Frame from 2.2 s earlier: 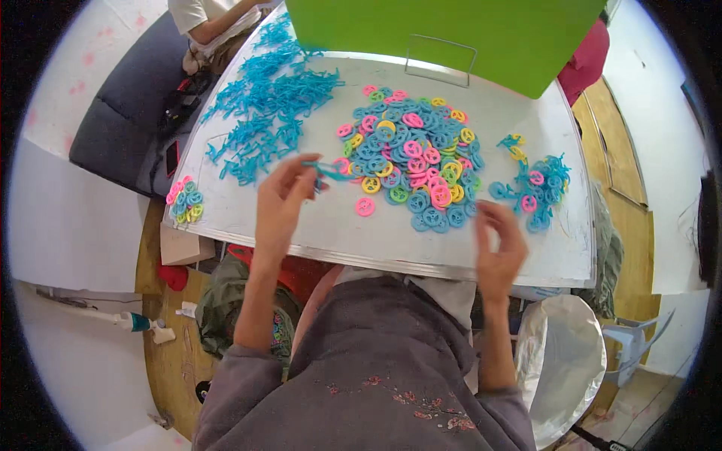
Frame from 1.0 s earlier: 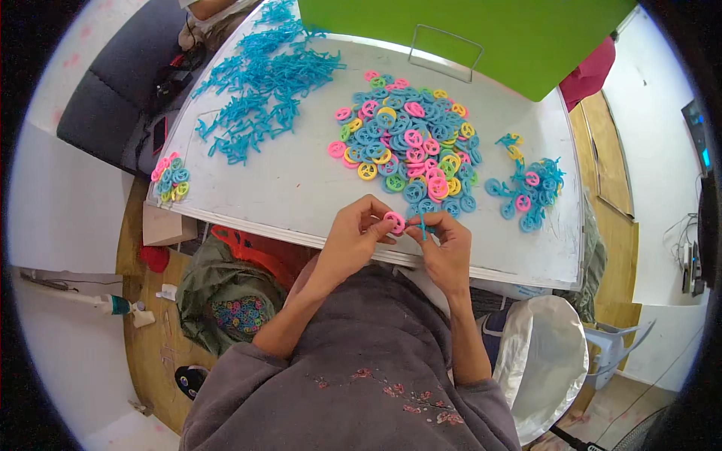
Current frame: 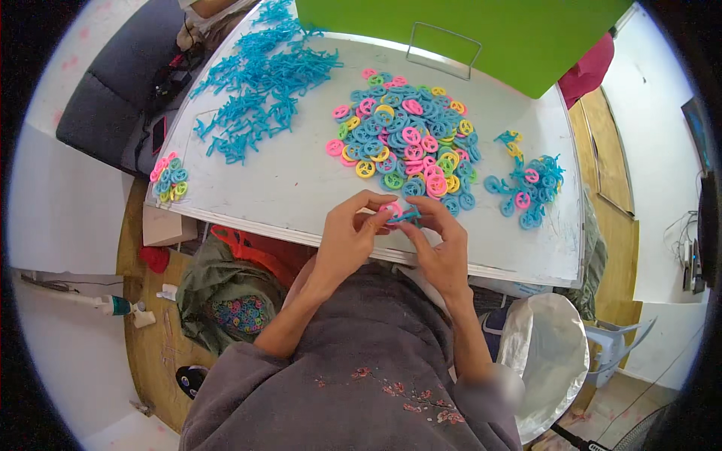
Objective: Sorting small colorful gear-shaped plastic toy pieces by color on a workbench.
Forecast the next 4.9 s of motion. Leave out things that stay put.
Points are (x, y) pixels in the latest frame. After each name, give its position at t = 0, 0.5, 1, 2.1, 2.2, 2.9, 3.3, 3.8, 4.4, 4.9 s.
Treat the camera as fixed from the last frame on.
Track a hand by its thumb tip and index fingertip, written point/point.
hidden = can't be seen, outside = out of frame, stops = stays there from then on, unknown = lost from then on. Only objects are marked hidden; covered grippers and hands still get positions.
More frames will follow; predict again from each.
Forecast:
blue plastic toy bike frame: (406, 218) (411, 222) (403, 220) (397, 216) (397, 216) (412, 213) (419, 215) (417, 219) (509, 195) (521, 194)
pink toy wheel: (391, 211) (398, 210) (389, 215) hidden hidden hidden (411, 233) (469, 218) (525, 202) (521, 209)
pink toy wheel: (334, 147) (334, 147) (334, 147) (366, 198) (372, 204) (387, 210) (392, 211) (386, 216) (492, 191) (503, 191)
left hand: (386, 209)/(392, 201) (392, 210)/(395, 198) (382, 208)/(387, 202) (354, 189)/(352, 181) (364, 197)/(362, 190) (374, 208)/(384, 204) (373, 209)/(385, 203) (383, 215)/(389, 210) (312, 155)/(308, 140) (261, 118)/(262, 114)
right hand: (406, 225)/(411, 199) (410, 218)/(411, 216) (407, 222)/(408, 209) (402, 221)/(404, 211) (403, 221)/(404, 212) (404, 220)/(406, 214) (407, 217)/(408, 213) (412, 225)/(412, 217) (510, 208)/(513, 203) (530, 204)/(538, 201)

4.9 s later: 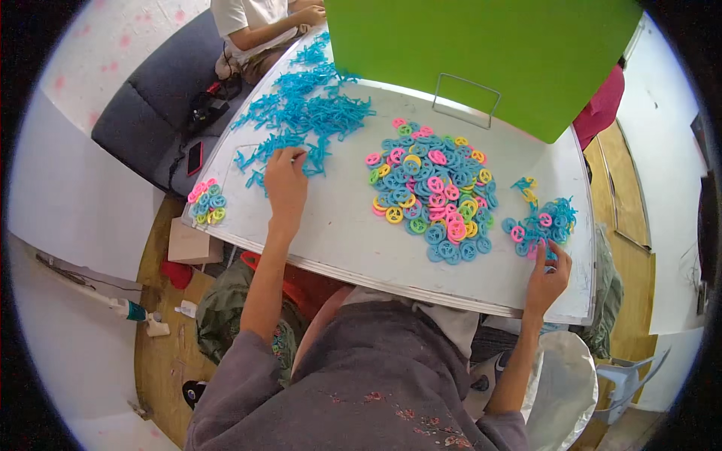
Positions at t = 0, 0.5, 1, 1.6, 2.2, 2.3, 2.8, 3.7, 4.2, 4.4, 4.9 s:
blue plastic toy bike frame: hidden (275, 169) (452, 277) (475, 270) (466, 272) (465, 271) (469, 268) (467, 266) (501, 268) (492, 261) (470, 275)
blue toy wheel: hidden hidden (447, 248) (443, 248) (445, 261) (444, 260) (452, 264) (443, 264) (487, 284) (480, 286) hidden
left hand: (299, 157)/(300, 154) (275, 163)/(284, 155) (432, 263)/(435, 260) (439, 251)/(439, 239) (444, 258)/(442, 253) (442, 258)/(441, 253) (441, 259)/(450, 253) (446, 270)/(448, 261) (442, 268)/(443, 255) (453, 264)/(449, 254) (455, 261)/(456, 255)
right hand: (543, 246)/(551, 243) (542, 249)/(544, 244) (449, 282)/(455, 266) (475, 272)/(477, 267) (465, 274)/(467, 267) (463, 273)/(466, 267) (466, 267)/(465, 270) (469, 262)/(471, 256) (503, 260)/(509, 254) (488, 266)/(497, 257) (471, 276)/(475, 265)

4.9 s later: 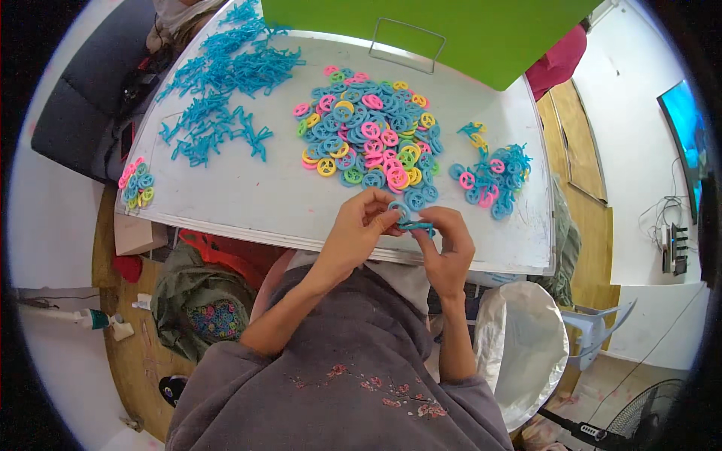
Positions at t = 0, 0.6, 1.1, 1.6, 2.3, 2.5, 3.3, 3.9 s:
blue toy wheel: hidden hidden hidden (413, 247) (405, 245) (407, 245) (404, 239) (399, 228)
blue toy wheel: (398, 211) (398, 222) (390, 218) (389, 217) (384, 219) (385, 217) (397, 209) (387, 211)
left hand: (399, 212)/(399, 206) (398, 221)/(397, 215) (390, 214)/(393, 211) (390, 215)/(389, 210) (383, 219)/(380, 213) (379, 215)/(379, 212) (392, 210)/(398, 201) (383, 208)/(388, 203)
right hand: (418, 228)/(422, 215) (417, 228)/(417, 218) (406, 233)/(412, 213) (406, 227)/(410, 218) (401, 227)/(407, 215) (404, 221)/(409, 208) (411, 215)/(411, 211) (402, 219)/(405, 208)

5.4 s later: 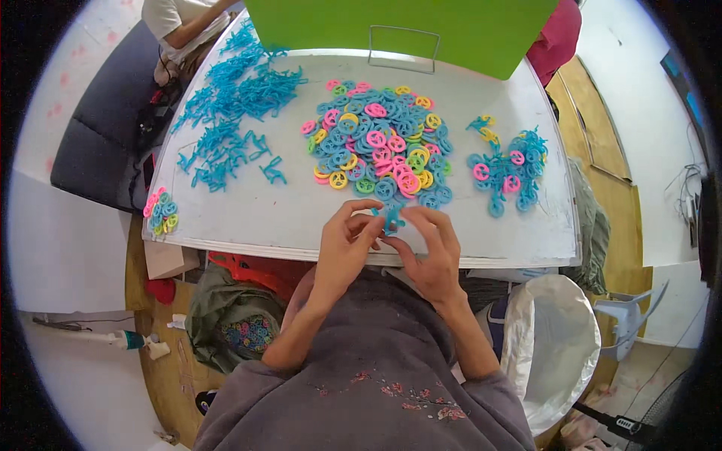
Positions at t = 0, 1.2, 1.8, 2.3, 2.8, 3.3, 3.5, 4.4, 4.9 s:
blue plastic toy bike frame: (390, 216) (433, 226) (428, 224) (424, 230) (422, 227) (419, 229) (417, 231) (421, 242) (414, 224)
blue toy wheel: hidden (399, 219) (395, 220) (398, 226) (397, 226) (406, 217) (407, 215) (433, 238) hidden
blue toy wheel: hidden hidden hidden hidden (379, 203) (379, 203) (379, 203) (388, 211) (393, 216)
left hand: (382, 220)/(380, 206) (401, 222)/(395, 213) (399, 221)/(396, 218) (401, 226)/(398, 221) (394, 229)/(396, 219) (396, 218)/(401, 206) (397, 218)/(400, 207) (397, 213)/(396, 203) (391, 215)/(384, 208)
right hand: (394, 236)/(402, 213) (423, 230)/(426, 221) (418, 230)/(420, 222) (413, 235)/(418, 219) (416, 229)/(420, 210) (417, 225)/(419, 215) (415, 221)/(417, 217) (424, 243)/(420, 228) (426, 228)/(427, 217)

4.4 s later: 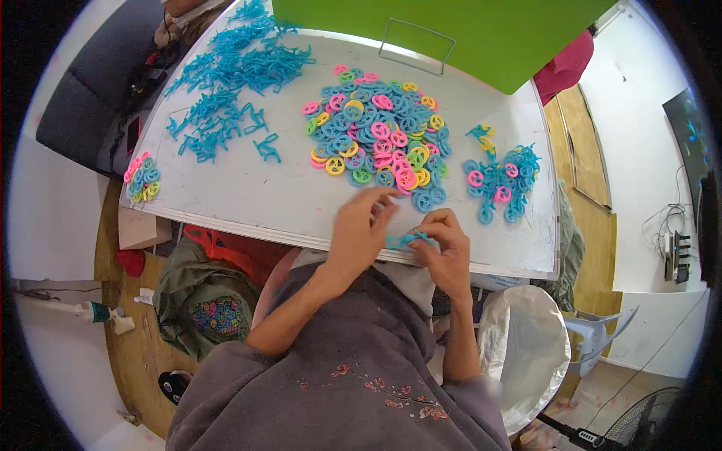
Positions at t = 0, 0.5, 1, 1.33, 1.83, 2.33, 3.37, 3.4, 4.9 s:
blue plastic toy bike frame: (411, 239) (407, 221) (403, 223) (412, 216) (414, 211) (413, 214) hidden hidden hidden
blue plastic toy bike frame: (266, 148) (266, 148) (266, 148) (266, 148) (266, 148) (266, 148) (360, 200) (373, 207) (428, 227)
left hand: (391, 207)/(391, 198) (385, 208)/(379, 201) (382, 207)/(377, 205) (378, 209)/(380, 206) (382, 208)/(389, 203) (383, 208)/(386, 204) (326, 197)/(333, 188) (343, 207)/(350, 199) (397, 216)/(401, 216)
right hand: (414, 241)/(412, 225) (418, 226)/(420, 215) (418, 227)/(412, 216) (413, 220)/(414, 214) (413, 214)/(406, 217) (412, 220)/(418, 212) (422, 223)/(429, 202) (407, 226)/(413, 205) (422, 231)/(423, 227)

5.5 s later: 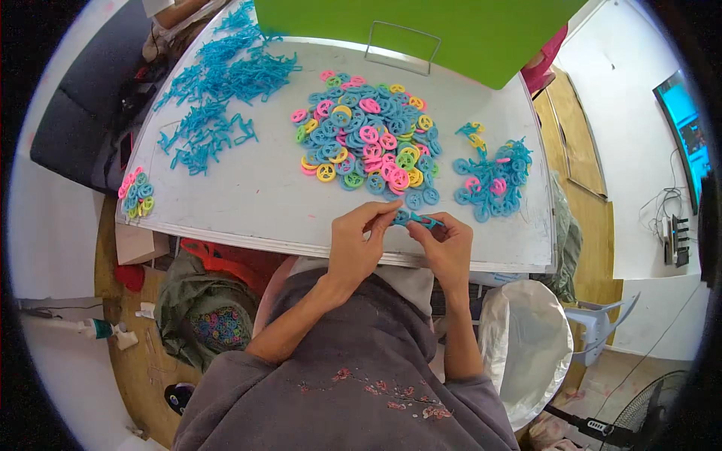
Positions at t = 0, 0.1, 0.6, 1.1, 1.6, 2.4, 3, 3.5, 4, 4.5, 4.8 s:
blue plastic toy bike frame: (421, 221) (420, 221) (420, 217) (415, 220) (454, 222) (446, 222) (444, 226) (441, 225) (434, 224) (426, 228) (427, 227)
blue toy wheel: (400, 218) (401, 218) (398, 214) (390, 217) (437, 231) (439, 243) (440, 252) (435, 252) (431, 245) (421, 252) (421, 250)
blue toy wheel: (413, 200) (413, 200) (413, 200) (413, 200) (415, 201) (424, 217) (427, 225) (421, 220) (413, 222) stops
left hand: (389, 215)/(398, 202) (389, 215)/(398, 202) (380, 216)/(391, 205) (389, 220)/(396, 204) (416, 215)/(418, 198) (416, 216)/(423, 202) (418, 226)/(426, 210) (414, 224)/(418, 208) (407, 228)/(414, 208) (402, 221)/(406, 203) (406, 224)/(412, 206)
right hand: (410, 225)/(414, 222) (411, 224)/(413, 222) (409, 219)/(411, 218) (409, 230)/(411, 216) (444, 227)/(448, 214) (432, 227)/(433, 216) (435, 229)/(436, 210) (432, 227)/(434, 221) (426, 229)/(431, 208) (424, 228)/(427, 221) (424, 227)/(427, 223)

